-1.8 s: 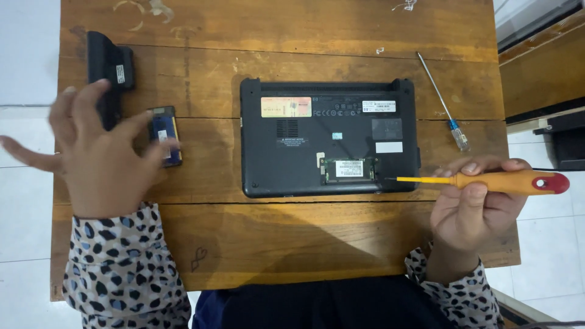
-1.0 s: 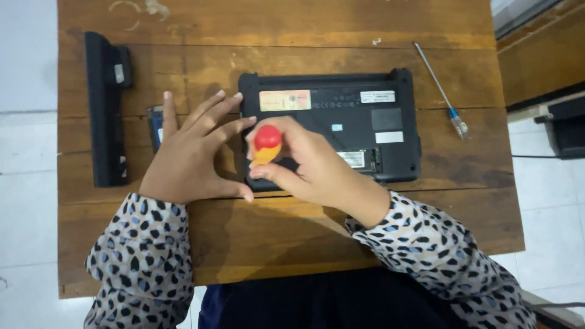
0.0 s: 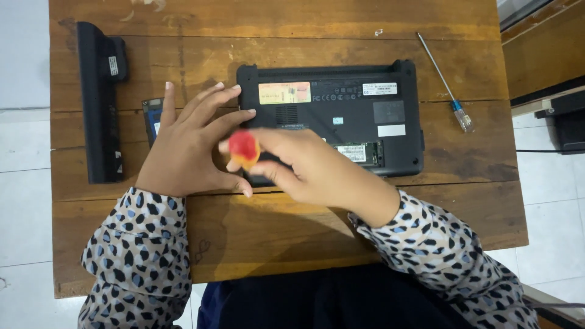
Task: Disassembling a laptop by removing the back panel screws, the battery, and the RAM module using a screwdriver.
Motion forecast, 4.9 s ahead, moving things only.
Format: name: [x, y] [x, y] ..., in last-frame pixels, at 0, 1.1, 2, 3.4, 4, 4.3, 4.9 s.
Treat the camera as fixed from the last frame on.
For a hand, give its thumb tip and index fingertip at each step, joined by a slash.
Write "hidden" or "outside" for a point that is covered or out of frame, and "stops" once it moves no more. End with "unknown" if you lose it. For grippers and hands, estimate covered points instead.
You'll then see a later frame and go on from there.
orange screwdriver with red cap: [245, 153] [269, 149] [264, 162] [246, 150] [249, 143] [263, 147] [251, 145]
right hand: [249, 167]/[227, 153] [246, 165]/[248, 164] [241, 177]/[246, 177] [254, 164]/[235, 171] [250, 161]/[227, 135] [273, 162]/[251, 169] [254, 160]/[228, 142]

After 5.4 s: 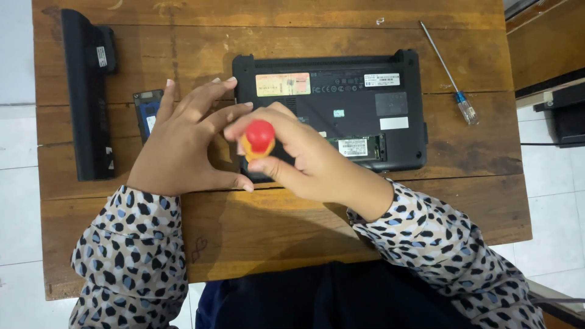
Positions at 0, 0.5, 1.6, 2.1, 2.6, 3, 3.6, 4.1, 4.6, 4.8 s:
orange screwdriver with red cap: [258, 145] [274, 146] [262, 133] [260, 143] [289, 105] [396, 58] [512, 52] [472, 60] [458, 67] [503, 69]
black laptop: [330, 114] [330, 114] [330, 114] [330, 114] [330, 114] [330, 114] [330, 114] [330, 114] [333, 109] [336, 81]
left hand: [254, 189]/[251, 108] [253, 188]/[249, 106] [254, 188]/[249, 105] [254, 189]/[249, 109] [258, 173]/[253, 145] [155, 101]/[137, 100] [133, 103]/[123, 97] [289, 150]/[236, 69] [291, 149]/[257, 78] [274, 128]/[190, 86]
right hand: [249, 159]/[229, 140] [248, 164]/[252, 161] [262, 149]/[237, 126] [251, 159]/[239, 122] [281, 125]/[278, 77] [376, 67]/[411, 24] [504, 56]/[566, 18] [449, 76]/[456, 54] [410, 84]/[450, 50] [439, 62]/[497, 52]

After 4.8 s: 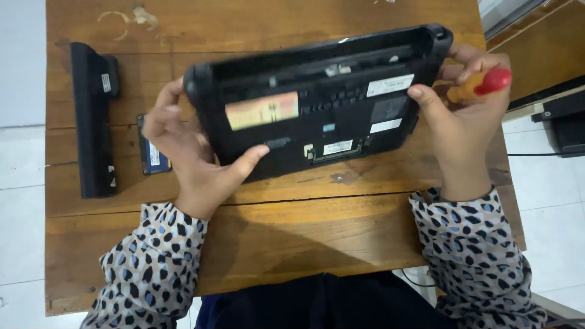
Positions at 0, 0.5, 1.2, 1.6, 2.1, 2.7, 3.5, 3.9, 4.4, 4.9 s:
orange screwdriver with red cap: [471, 88] outside [506, 40] [487, 49] [483, 51] [472, 88] [505, 60] [486, 42] [489, 77] [507, 75]
black laptop: [315, 103] [349, 137] stops
left hand: [262, 147]/[182, 111] [283, 174]/[229, 122] [283, 181]/[230, 131] [283, 182]/[230, 130] [283, 183]/[233, 130] [283, 183]/[234, 132] [283, 182]/[231, 132] stops
right hand: [413, 83]/[463, 73] outside [467, 70]/[505, 11] [445, 77]/[489, 14] [449, 77]/[486, 13] [423, 125]/[439, 66] [446, 102]/[461, 83] [460, 87]/[461, 24] [441, 115]/[480, 20] [447, 117]/[479, 100]

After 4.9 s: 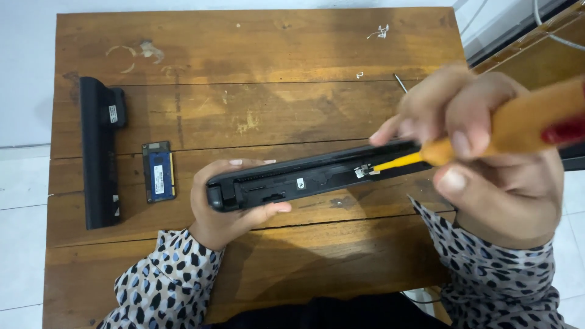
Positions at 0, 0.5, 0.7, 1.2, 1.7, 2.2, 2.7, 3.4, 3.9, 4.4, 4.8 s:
orange screwdriver with red cap: [489, 134] [468, 114] [486, 127] [472, 115] [472, 131] [489, 139] [494, 138] [481, 135] [493, 125] [449, 69] [458, 65]
left hand: [285, 209]/[236, 164] [285, 209]/[237, 164] [285, 209]/[237, 164] [286, 209]/[235, 165] [284, 209]/[236, 165] [285, 209]/[236, 164] [284, 210]/[237, 165] [285, 209]/[236, 164] [286, 209]/[240, 162] [297, 221]/[270, 200] [372, 142]/[360, 174]
right hand: [440, 165]/[467, 155] [448, 151]/[427, 113] [444, 162]/[466, 149] [457, 146]/[453, 91] [444, 155]/[458, 81] [440, 169]/[474, 151] [458, 165]/[476, 153] [460, 153]/[469, 102] [479, 144]/[509, 89] [418, 79]/[439, 46] [427, 69]/[448, 47]

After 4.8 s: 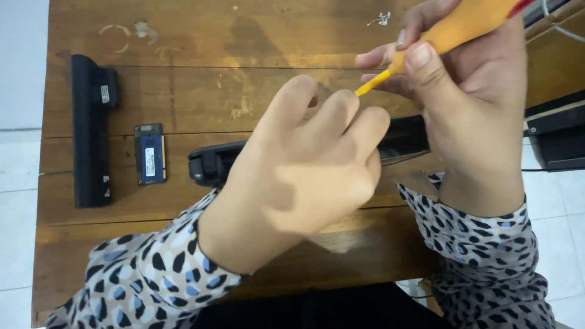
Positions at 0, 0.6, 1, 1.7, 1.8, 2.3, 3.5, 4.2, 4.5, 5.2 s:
orange screwdriver with red cap: [443, 37] [424, 44] [422, 45] [442, 38] [439, 57] [359, 65] [354, 68] [367, 102] [351, 130] [360, 140]
left hand: [354, 119]/[343, 153] [103, 117]/[95, 129] [111, 120]/[114, 137] [267, 188]/[232, 133] [268, 186]/[237, 136] [274, 193]/[243, 141] [274, 191]/[237, 140] stops
right hand: [412, 40]/[435, 18] [406, 38]/[427, 18] [406, 35]/[423, 19] [433, 45]/outside [425, 72]/[462, 2] [334, 102]/[352, 36] [308, 113]/[315, 102] [323, 141]/[331, 127] [307, 165]/[305, 135] [323, 163]/[314, 123]

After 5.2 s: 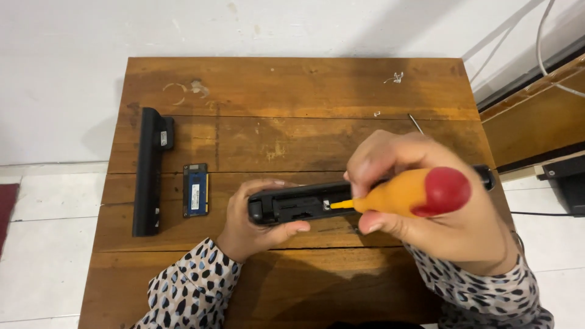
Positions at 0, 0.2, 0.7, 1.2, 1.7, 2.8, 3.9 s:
orange screwdriver with red cap: [398, 195] [390, 180] [402, 195] [409, 191] [408, 172] [404, 182] [399, 87]
left hand: [305, 230]/[278, 184] [306, 229]/[278, 184] [305, 231]/[278, 184] [306, 230]/[279, 184] [305, 230]/[279, 184] [305, 231]/[280, 185] [295, 181]/[300, 146]
right hand: [366, 211]/[362, 181] [375, 198]/[350, 174] [372, 208]/[372, 176] [360, 215]/[375, 201] [376, 195]/[381, 182] [370, 203]/[372, 156] [400, 94]/[409, 58]

